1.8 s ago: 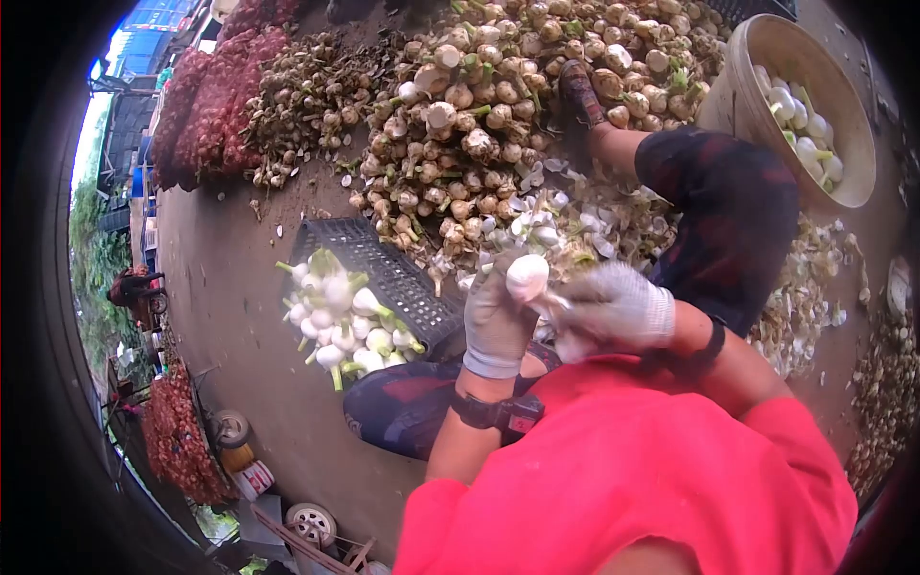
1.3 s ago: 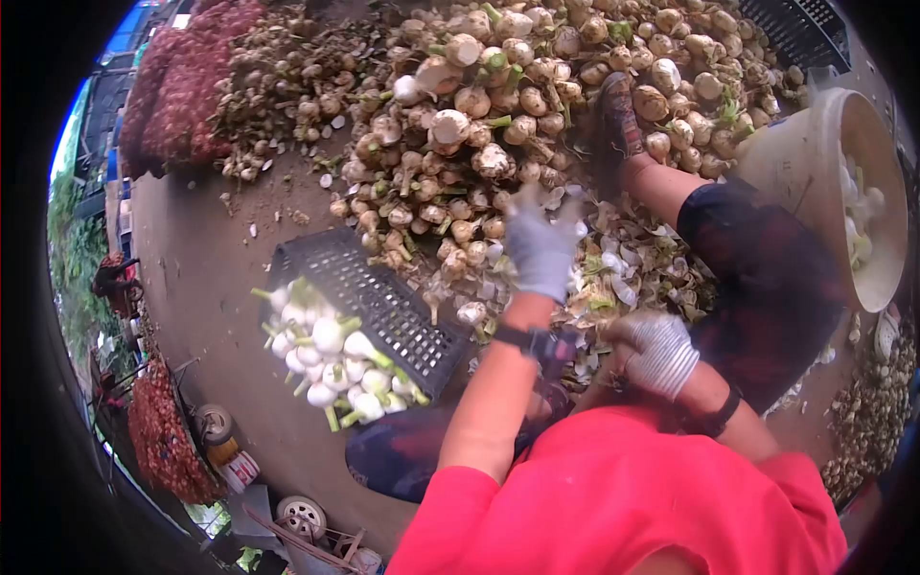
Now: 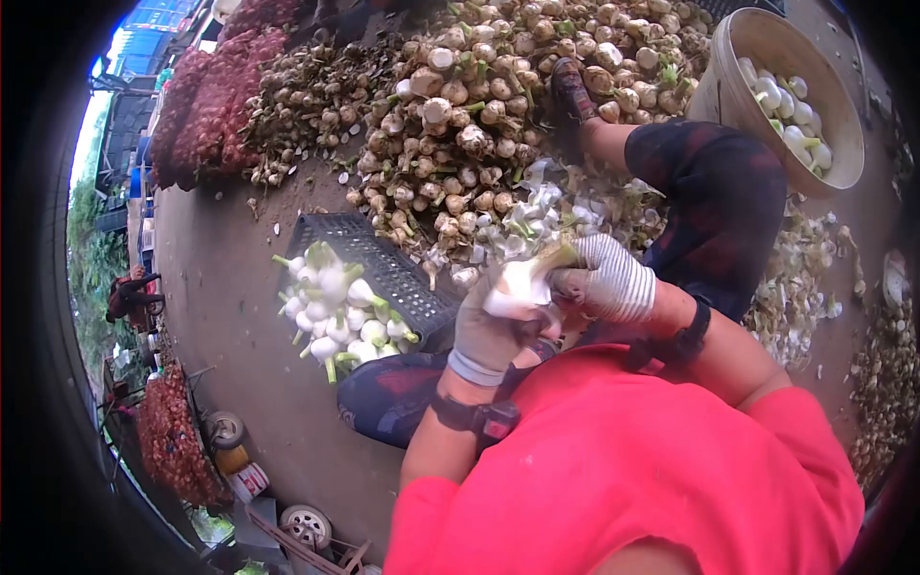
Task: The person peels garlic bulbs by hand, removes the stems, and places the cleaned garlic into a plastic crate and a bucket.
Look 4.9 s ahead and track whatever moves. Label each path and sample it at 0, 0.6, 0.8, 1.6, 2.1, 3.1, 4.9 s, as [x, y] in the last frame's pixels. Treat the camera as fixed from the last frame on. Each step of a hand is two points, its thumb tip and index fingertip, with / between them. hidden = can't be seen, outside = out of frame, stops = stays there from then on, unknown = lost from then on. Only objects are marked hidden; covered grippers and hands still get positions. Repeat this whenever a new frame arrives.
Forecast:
small brownish garlic bulb: hidden hidden hidden hidden [501, 199] [515, 306] hidden
left hand: [532, 293]/[527, 259] [526, 273]/[525, 266] [482, 290]/[496, 276] [561, 173]/[556, 151] [510, 206]/[495, 196] [534, 316]/[509, 276] [636, 155]/[612, 90]
right hand: [556, 280]/[543, 286] [565, 273]/[569, 262] [595, 287]/[602, 282] [600, 251]/[588, 235] [553, 184]/[554, 181] [551, 283]/[543, 310] [610, 255]/[592, 234]

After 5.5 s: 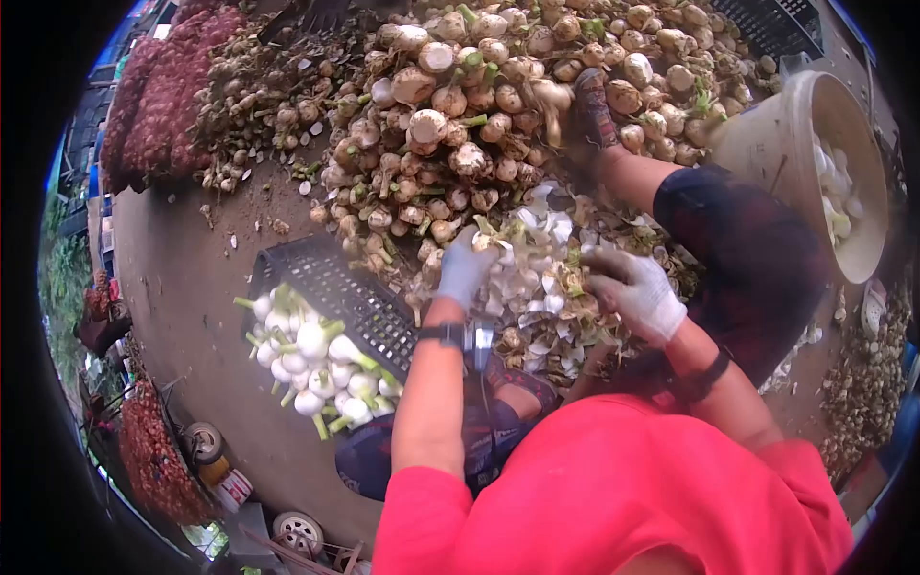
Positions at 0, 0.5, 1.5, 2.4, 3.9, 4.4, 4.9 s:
garlic bulb with green stem: [486, 241] [576, 433] [572, 449] [537, 433] hidden hidden hidden
left hand: [494, 253]/[478, 230] [584, 445]/[559, 418] [560, 442]/[559, 395] [503, 437]/[511, 418] [523, 281]/[493, 267] [623, 304]/[614, 284] [564, 305]/[560, 307]
right hand: [588, 282]/[579, 272] [602, 407]/[598, 416] [633, 443]/[610, 440] [619, 430]/[613, 389] [689, 227]/[668, 195] [599, 275]/[583, 255] [544, 211]/[529, 198]

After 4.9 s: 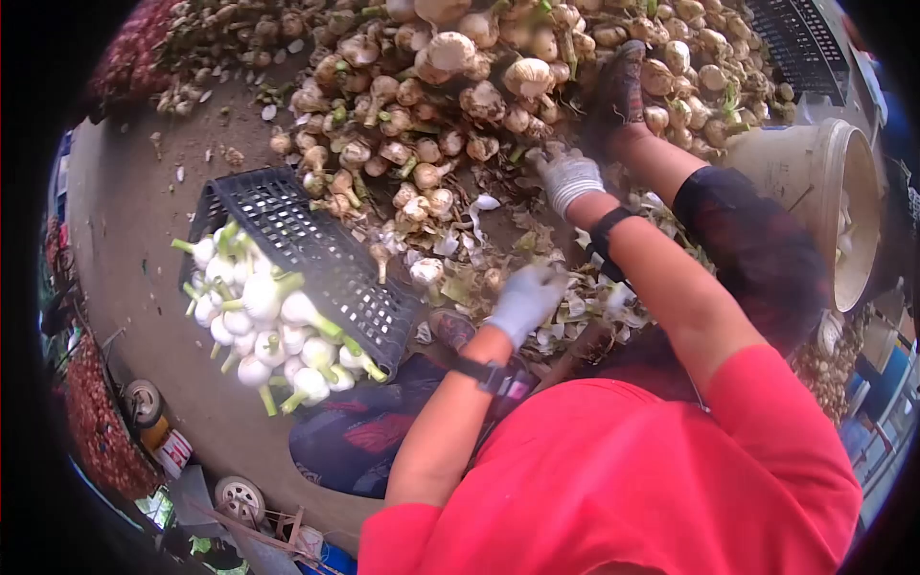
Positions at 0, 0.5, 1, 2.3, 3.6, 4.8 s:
garlic bulb with dry brown stem: [548, 154] [550, 302] [610, 433] [605, 432] [568, 391] [575, 410]
left hand: [566, 280]/[556, 280] [581, 348]/[545, 281] [623, 446]/[643, 450] [611, 446]/[609, 428] [598, 438]/[622, 440] [545, 452]/[557, 462]
right hand: [554, 173]/[537, 155] [608, 333]/[569, 277] [652, 429]/[629, 415] [647, 410]/[646, 404] [600, 395]/[603, 381] [630, 385]/[619, 345]

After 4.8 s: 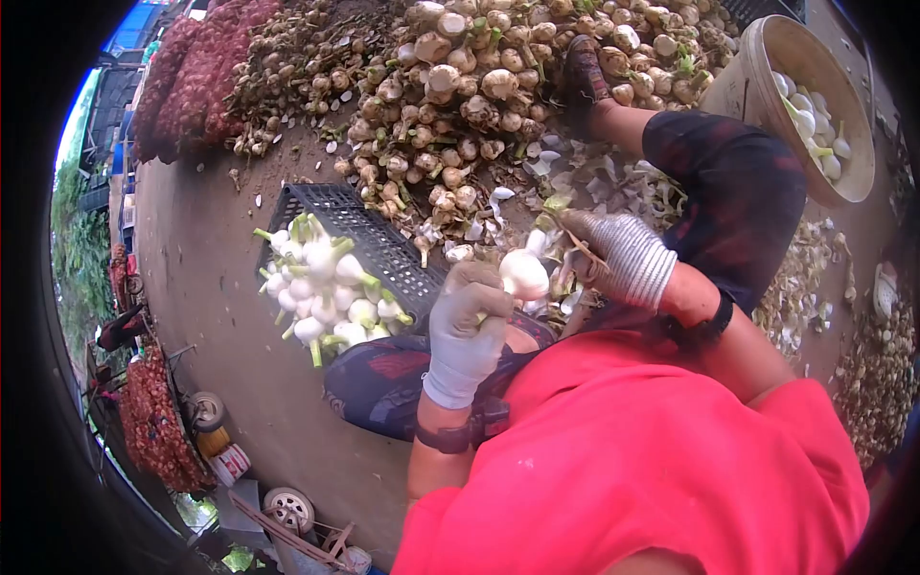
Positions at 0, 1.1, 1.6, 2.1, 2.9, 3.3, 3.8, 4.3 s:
large whitish garlic bulb: [460, 253] [460, 253] [472, 240] [492, 216] [517, 278] [503, 277] [516, 293] [505, 259]
left hand: [498, 313]/[501, 310] [572, 325]/[568, 302] [476, 243]/[448, 244] [509, 234]/[468, 182] [533, 297]/[486, 262] [508, 274]/[523, 271] [503, 279]/[501, 280] [471, 254]/[473, 253]
right hand: [583, 262]/[558, 222] [554, 306]/[526, 253] [562, 241]/[542, 232] [525, 192]/[518, 216] [548, 251]/[543, 279] [541, 292]/[540, 294] [549, 302]/[551, 291] [549, 294]/[530, 242]

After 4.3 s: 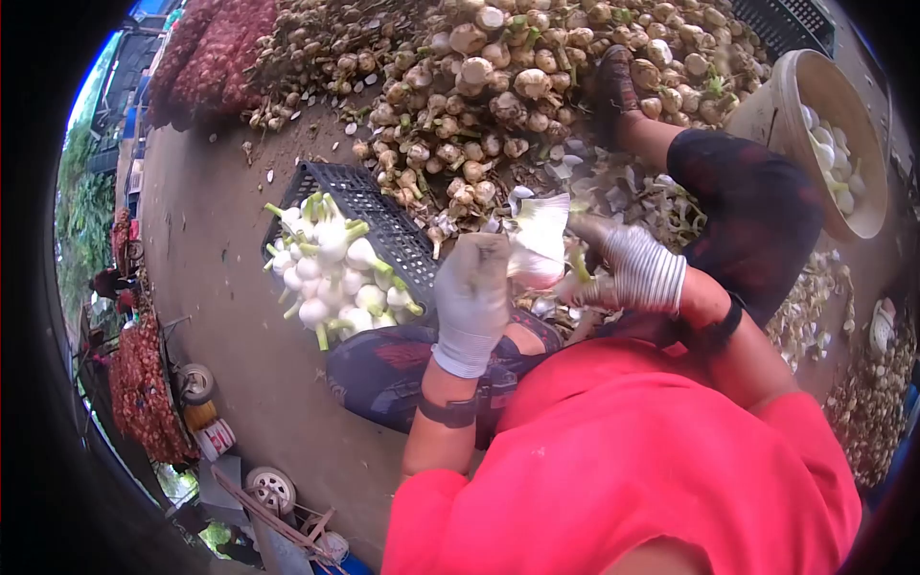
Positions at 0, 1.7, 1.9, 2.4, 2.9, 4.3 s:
large whitish garlic bulb: [532, 259] [314, 234] hidden hidden hidden hidden
tan garlic bulb with green stem: hidden hidden hidden [491, 185] [552, 269] [487, 208]
left hand: [502, 250]/[504, 249] [294, 246]/[284, 246] [336, 193]/[311, 174] [496, 195]/[488, 179] [562, 285]/[535, 227] [423, 198]/[462, 190]
right hand: [575, 298]/[559, 244] [617, 223]/[607, 215] [599, 225]/[590, 213] [581, 201]/[577, 180] [578, 244]/[557, 247] [628, 262]/[624, 242]

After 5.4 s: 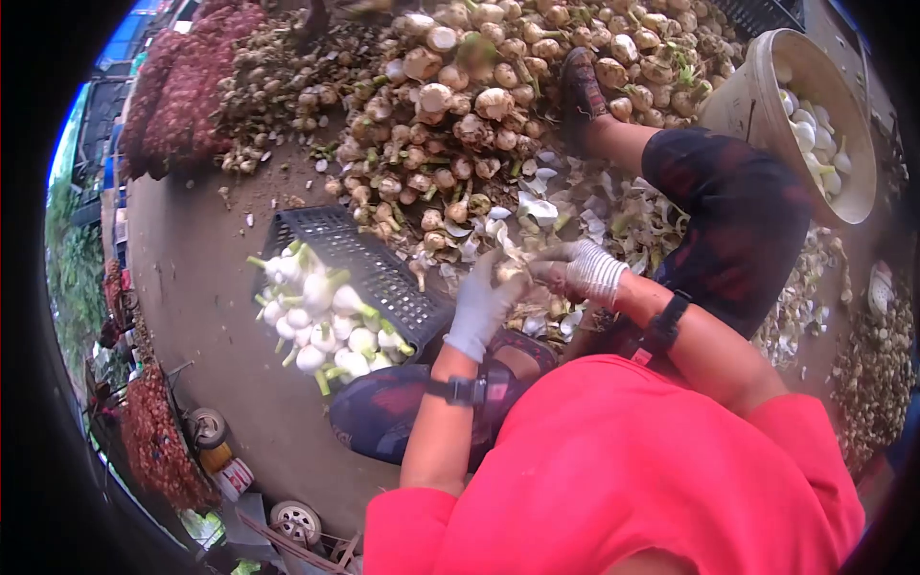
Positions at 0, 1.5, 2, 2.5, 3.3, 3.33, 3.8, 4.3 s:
small garlic bulb with loose skin: [510, 273] [521, 288] [523, 299] [468, 298] [522, 285] [521, 286] [510, 270] hidden
left hand: [527, 278]/[497, 252] [540, 331]/[533, 286] [521, 287]/[540, 268] [436, 293]/[471, 246] [505, 276]/[532, 262] [502, 277]/[528, 262] [499, 263]/[531, 253] [514, 198]/[504, 193]
right hand: [534, 270]/[535, 276] [541, 341]/[535, 348] [595, 303]/[595, 263] [662, 379]/[657, 371] [548, 271]/[534, 255] [563, 256]/[549, 236] [659, 213]/[631, 190] [575, 208]/[580, 200]

